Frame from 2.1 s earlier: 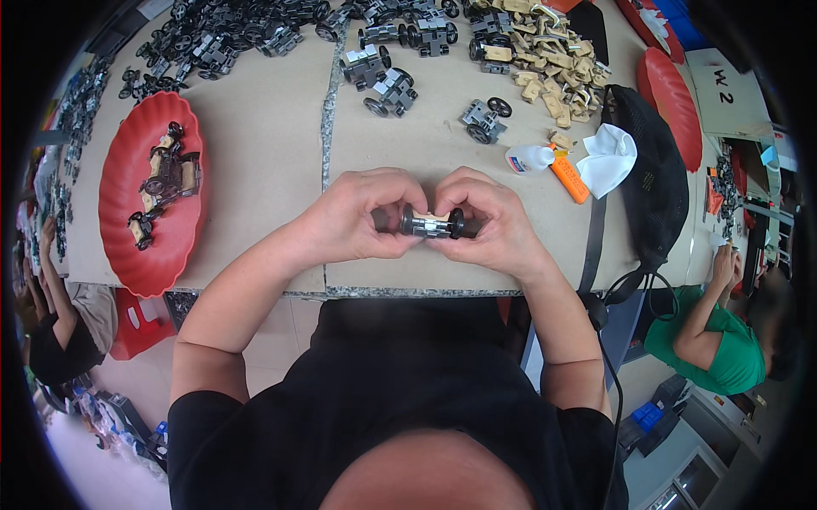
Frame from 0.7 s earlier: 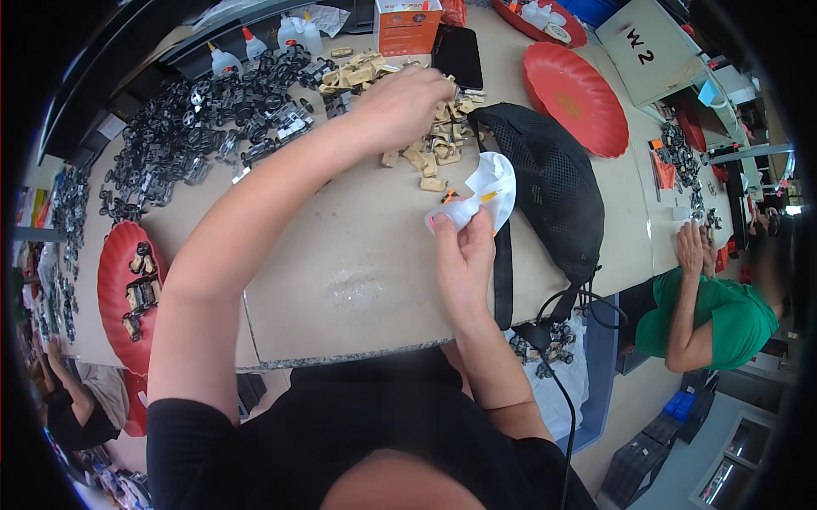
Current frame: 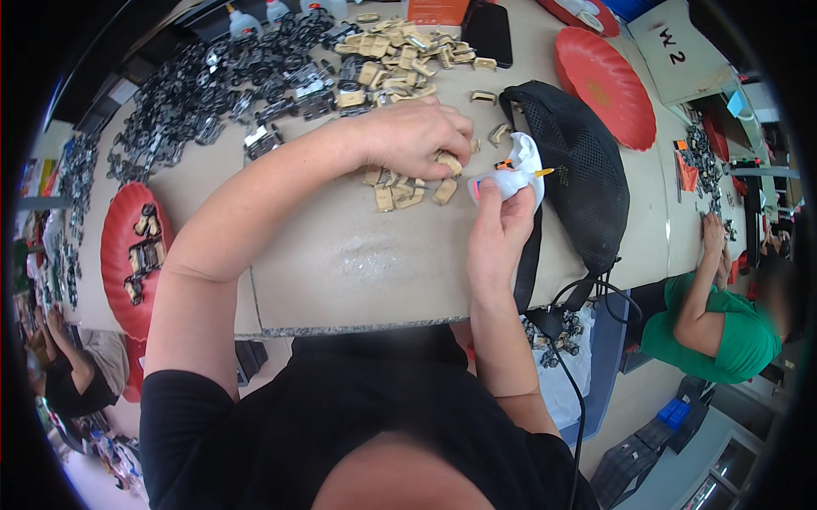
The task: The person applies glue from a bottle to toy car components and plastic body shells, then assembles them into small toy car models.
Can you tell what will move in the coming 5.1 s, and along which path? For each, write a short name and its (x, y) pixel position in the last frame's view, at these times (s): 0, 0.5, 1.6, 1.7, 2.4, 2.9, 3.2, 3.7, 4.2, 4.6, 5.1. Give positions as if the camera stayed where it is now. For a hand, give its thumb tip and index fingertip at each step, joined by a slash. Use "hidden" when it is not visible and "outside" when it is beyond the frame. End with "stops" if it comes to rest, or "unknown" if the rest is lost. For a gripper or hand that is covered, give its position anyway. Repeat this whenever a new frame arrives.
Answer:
white glue bottle with yellow nozzle: (506, 184) (504, 179) (413, 213) (416, 217) (431, 211) (413, 234) (407, 240) stops
orange lighter: (503, 164) hidden (511, 193) stops
bunch of beige plastic body shells: (415, 172) (382, 168) stops
left hand: (447, 171)/(454, 161) (342, 161)/(347, 147) (334, 232)/(344, 225) (337, 239)/(347, 230) (342, 246)/(345, 225) (341, 248)/(348, 230) (339, 248)/(346, 230) (339, 249)/(346, 231) (340, 248)/(345, 231) (338, 247)/(343, 231) (337, 244)/(340, 227)
right hand: (490, 181)/(499, 173) (490, 180)/(504, 159) (422, 221)/(420, 196) (434, 230)/(425, 199) (439, 209)/(441, 192) (413, 240)/(422, 216) (401, 250)/(414, 224) (395, 251)/(411, 226) stops

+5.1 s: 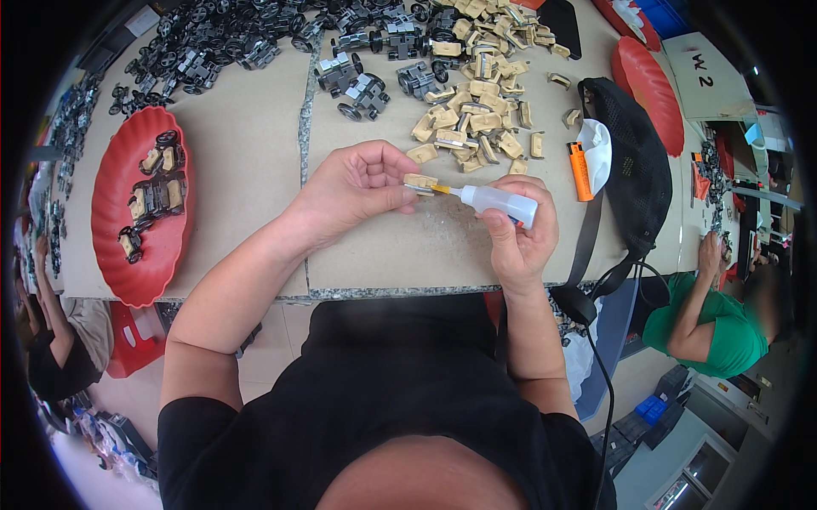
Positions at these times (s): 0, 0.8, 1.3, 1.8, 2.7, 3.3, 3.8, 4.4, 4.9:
white glue bottle with yellow nozzle: (498, 203) (504, 184) stops
beige plastic body shell: (421, 184) (436, 191) (438, 213) (438, 210) (411, 228) (402, 232) (405, 233) stops
black wheeled toy car chassis: (365, 97) (365, 97) (365, 97) (361, 92) (403, 260) (397, 248) stops
left hand: (415, 194)/(417, 177) (426, 204)/(432, 184) (432, 222)/(442, 203) (369, 113)/(344, 95) (385, 263)/(400, 245) (390, 262)/(397, 217) (389, 256)/(403, 222) (389, 248)/(402, 214) (392, 247)/(403, 218)
right hand: (481, 211)/(503, 190) (513, 205)/(538, 190) (467, 213)/(446, 199) (467, 216)/(448, 208) (433, 236)/(425, 228) (424, 242)/(418, 234) (422, 242)/(415, 226) (424, 237)/(418, 225) (430, 241)/(422, 235)

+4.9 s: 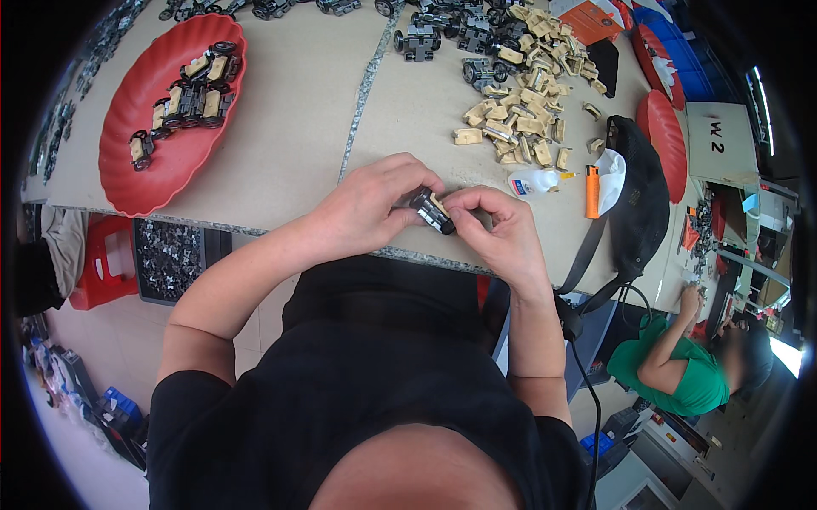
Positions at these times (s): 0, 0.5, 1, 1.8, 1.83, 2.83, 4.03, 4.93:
beige plastic body shell: (438, 204) (445, 201) (445, 192) (443, 199) (443, 200) (445, 204) (456, 194) (456, 212)
black wheeled toy car chassis: (431, 213) (438, 205) (438, 197) (437, 207) (437, 207) (440, 209) (452, 205) (458, 207)
left hand: (416, 214)/(437, 189) (421, 212)/(441, 189) (425, 216)/(440, 188) (423, 220)/(440, 192) (419, 220)/(438, 193) (421, 219)/(431, 203) (428, 212)/(446, 175) (442, 209)/(445, 196)
right hand: (456, 217)/(449, 210) (446, 233)/(451, 204) (449, 223)/(451, 198) (454, 217)/(447, 208) (453, 219)/(447, 208) (442, 231)/(451, 206) (461, 231)/(459, 207) (453, 213)/(450, 191)

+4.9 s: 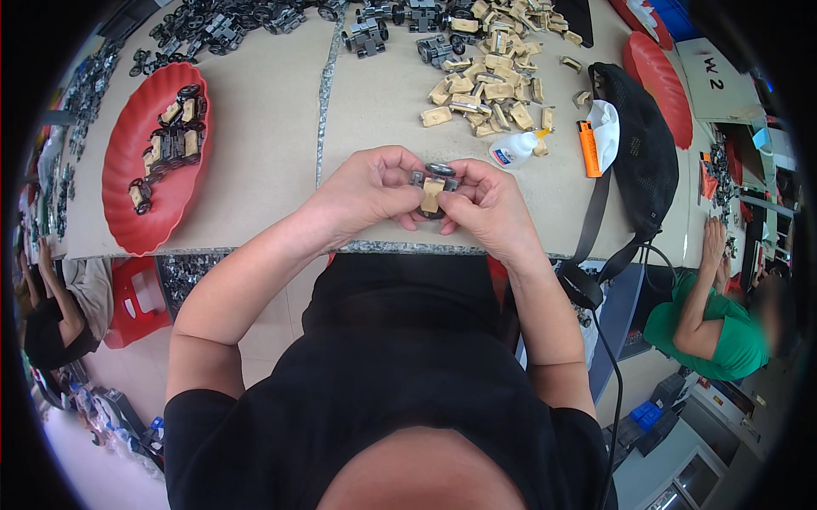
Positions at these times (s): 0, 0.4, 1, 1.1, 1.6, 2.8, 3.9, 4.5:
beige plastic body shell: (431, 195) (432, 197) (424, 207) (426, 203) (421, 199) hidden (162, 189) (162, 189)
black wheeled toy car chassis: (433, 190) (433, 193) (423, 217) (425, 212) (421, 208) hidden (166, 192) (166, 192)
left hand: (426, 195)/(429, 182) (428, 202)/(430, 186) (414, 199)/(432, 203) (408, 192)/(424, 181) (402, 223)/(410, 199) (167, 164)/(151, 151) (406, 130)/(421, 125) (422, 162)/(433, 144)
right hand: (438, 197)/(434, 176) (435, 200)/(435, 181) (434, 236)/(430, 198) (431, 232)/(435, 199) (429, 227)/(432, 200) (457, 206)/(465, 178) (519, 164)/(518, 139) (521, 158)/(523, 142)

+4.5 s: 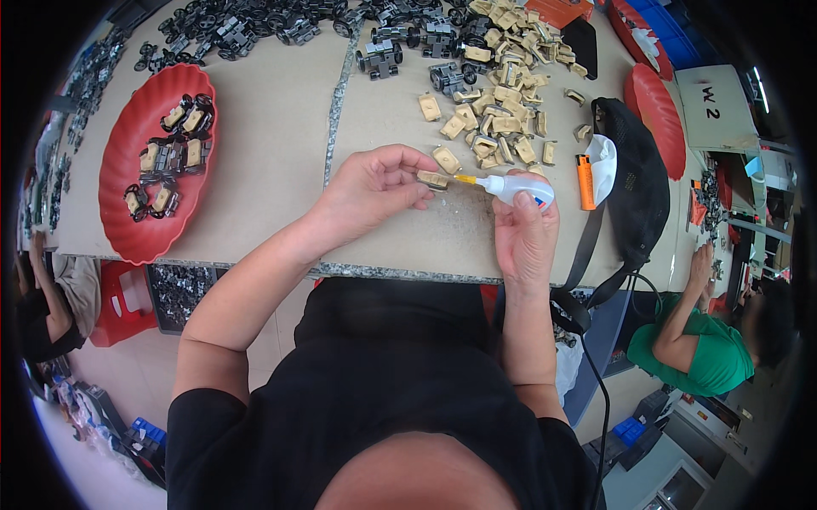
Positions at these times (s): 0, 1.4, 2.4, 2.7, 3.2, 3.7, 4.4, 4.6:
white glue bottle with yellow nozzle: (517, 190) (499, 210) (497, 213) (498, 212) (500, 212) (532, 190) (511, 181) (511, 181)
beige plastic body shell: (433, 180) (431, 182) (431, 185) (429, 183) (427, 178) (427, 176) (438, 188) (440, 202)
left hand: (425, 190)/(437, 173) (423, 191)/(436, 170) (421, 193)/(434, 173) (422, 190)/(433, 172) (420, 185)/(433, 170) (420, 183)/(430, 164) (429, 193)/(440, 178) (432, 205)/(443, 189)
right hand: (522, 192)/(524, 175) (486, 215)/(504, 198) (478, 214)/(504, 200) (479, 214)/(506, 200) (481, 212)/(507, 201) (521, 194)/(543, 176) (522, 214)/(542, 198) (487, 211)/(474, 194)

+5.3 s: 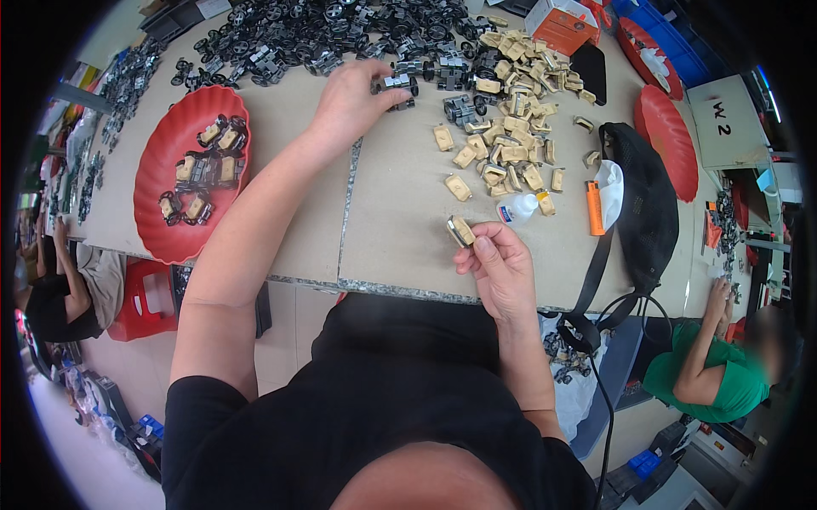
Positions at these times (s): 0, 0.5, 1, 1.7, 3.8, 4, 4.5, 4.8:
beige plastic body shell: (461, 231) (461, 219) (434, 243) (435, 241) (434, 236) (437, 234) (435, 242) (434, 243)
black wheeled toy car chassis: (397, 88) (427, 257) (424, 254) (426, 250) (425, 243) (429, 240) (430, 249) (431, 250)
left hand: (393, 92)/(386, 75) (411, 267)/(426, 259) (417, 263)/(426, 228) (424, 262)/(431, 228) (421, 258)/(431, 228) (424, 254)/(430, 224) (423, 264)/(425, 242) (421, 264)/(423, 241)
right hand: (484, 239)/(471, 234) (480, 233)/(469, 218) (455, 248)/(446, 240) (445, 252)/(444, 241) (441, 266)/(441, 239) stops

